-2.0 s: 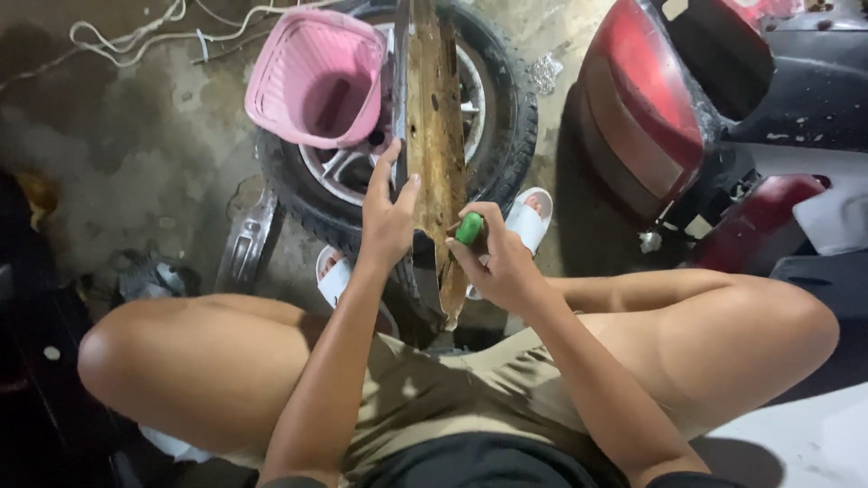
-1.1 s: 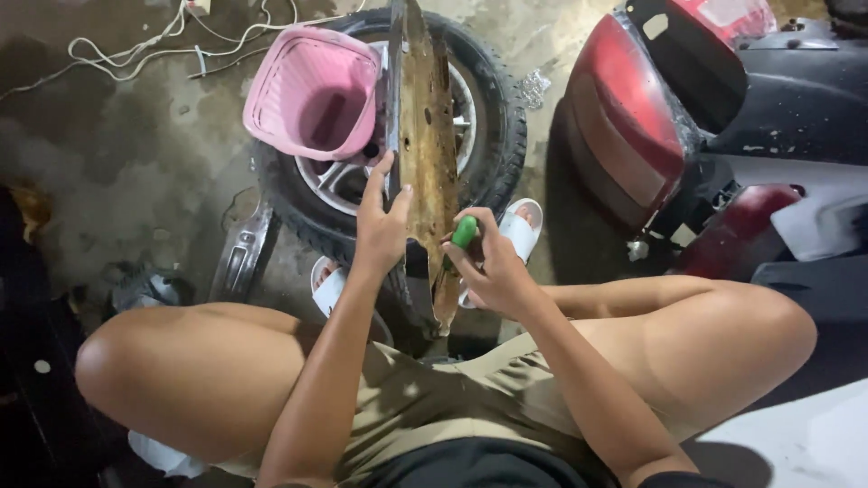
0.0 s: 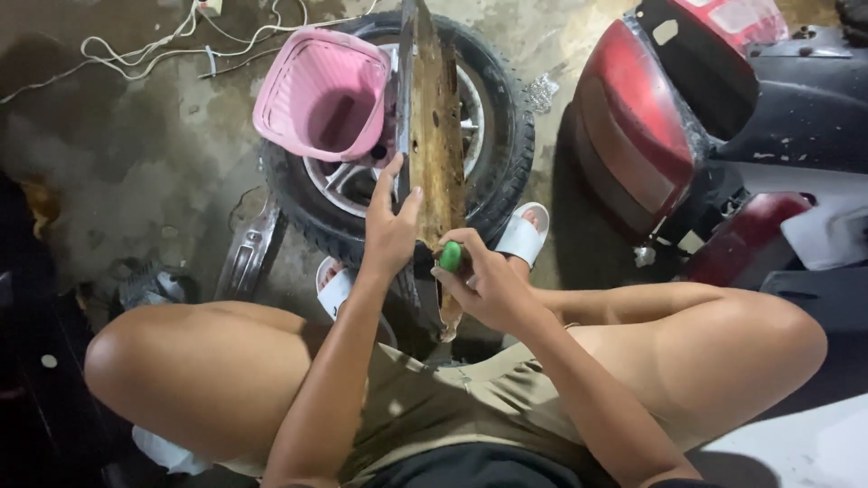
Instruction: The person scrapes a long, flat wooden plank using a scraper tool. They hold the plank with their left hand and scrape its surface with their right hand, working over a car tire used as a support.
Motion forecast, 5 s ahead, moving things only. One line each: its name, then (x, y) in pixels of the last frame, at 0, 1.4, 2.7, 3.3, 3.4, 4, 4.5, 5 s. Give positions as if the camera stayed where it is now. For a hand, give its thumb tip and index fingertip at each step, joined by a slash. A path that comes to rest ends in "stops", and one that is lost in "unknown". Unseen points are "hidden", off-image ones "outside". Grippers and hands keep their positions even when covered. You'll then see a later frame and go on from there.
green-handled scraper: (449, 260) (449, 265) (452, 260) (487, 249) (498, 250) (507, 268) (453, 257) (435, 273)
right hand: (438, 278)/(442, 246) (439, 279)/(447, 245) (442, 274)/(451, 245) (483, 249)/(495, 223) (498, 250)/(510, 227) (525, 260)/(531, 245) (446, 263)/(451, 232) (429, 283)/(424, 250)

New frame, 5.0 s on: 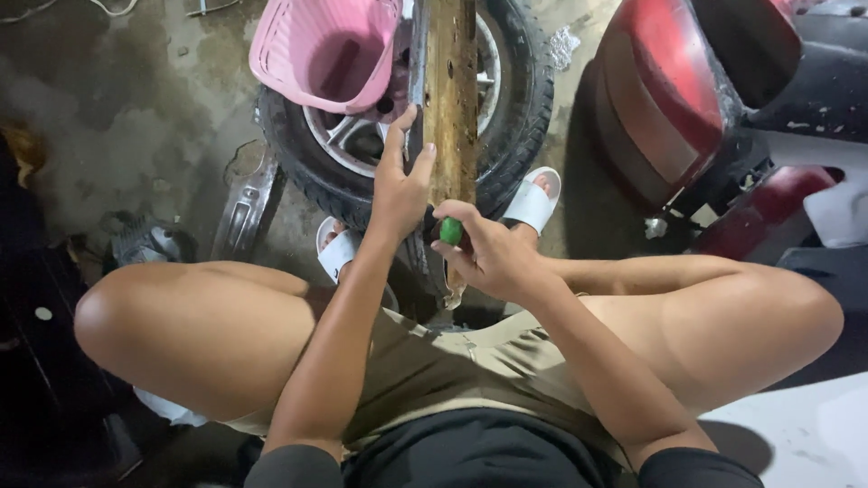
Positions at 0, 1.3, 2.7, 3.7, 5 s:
green-handled scraper: (449, 236) (449, 241) (493, 263) (511, 276) (504, 301)
right hand: (441, 247)/(439, 212) (444, 255)/(438, 219) (486, 281)/(487, 254) (529, 297)/(516, 278) (507, 333)/(500, 313)

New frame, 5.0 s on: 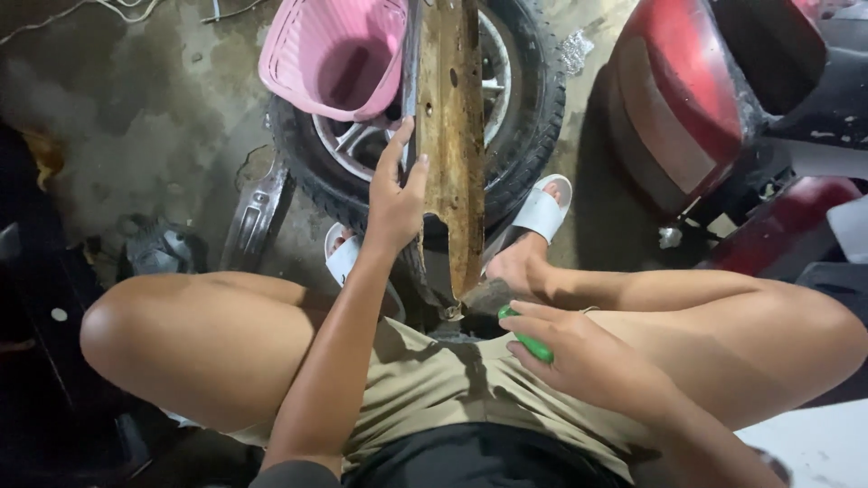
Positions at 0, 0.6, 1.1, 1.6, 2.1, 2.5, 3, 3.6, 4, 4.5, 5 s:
green-handled scraper: (507, 314) (507, 312) (507, 313) (499, 308) (508, 302) (500, 295) (506, 299) (497, 284) (499, 301) (496, 295) (500, 294)
left hand: (422, 158)/(412, 119) (427, 154)/(418, 115) (432, 154)/(423, 115) (444, 155)/(434, 112) (451, 150)/(443, 108) stops
right hand: (510, 348)/(503, 327) (508, 352)/(500, 330) (510, 346)/(503, 323) (496, 344)/(509, 344) (510, 334)/(511, 327) (506, 337)/(501, 336) (511, 349)/(504, 325) (523, 345)/(502, 317) (518, 347)/(501, 320) (508, 340)/(490, 310) (530, 353)/(494, 306)

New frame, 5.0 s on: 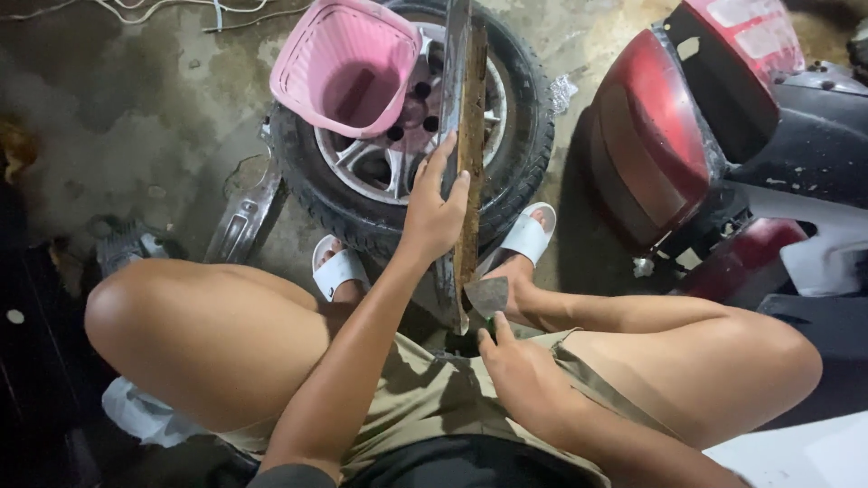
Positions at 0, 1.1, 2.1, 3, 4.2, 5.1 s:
green-handled scraper: (490, 314) (488, 312) (490, 307) (522, 294) (523, 224) (523, 223)
right hand: (516, 374)/(484, 326) (512, 367)/(482, 326) (503, 379)/(475, 335) (529, 317)/(514, 286) (533, 224)/(537, 218) (537, 221)/(542, 214)

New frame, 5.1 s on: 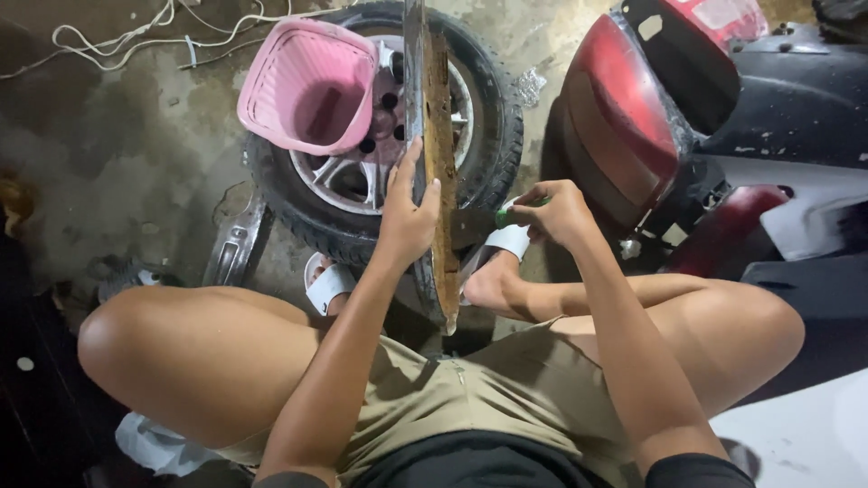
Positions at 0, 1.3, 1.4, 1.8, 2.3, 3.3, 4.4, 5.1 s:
right hand: (512, 213)/(517, 206) (512, 218)/(516, 211) (519, 217)/(521, 211) (522, 208)/(519, 196) (495, 237)/(502, 227) (494, 228)/(498, 241) (490, 220)/(495, 234) (495, 233)/(500, 244)

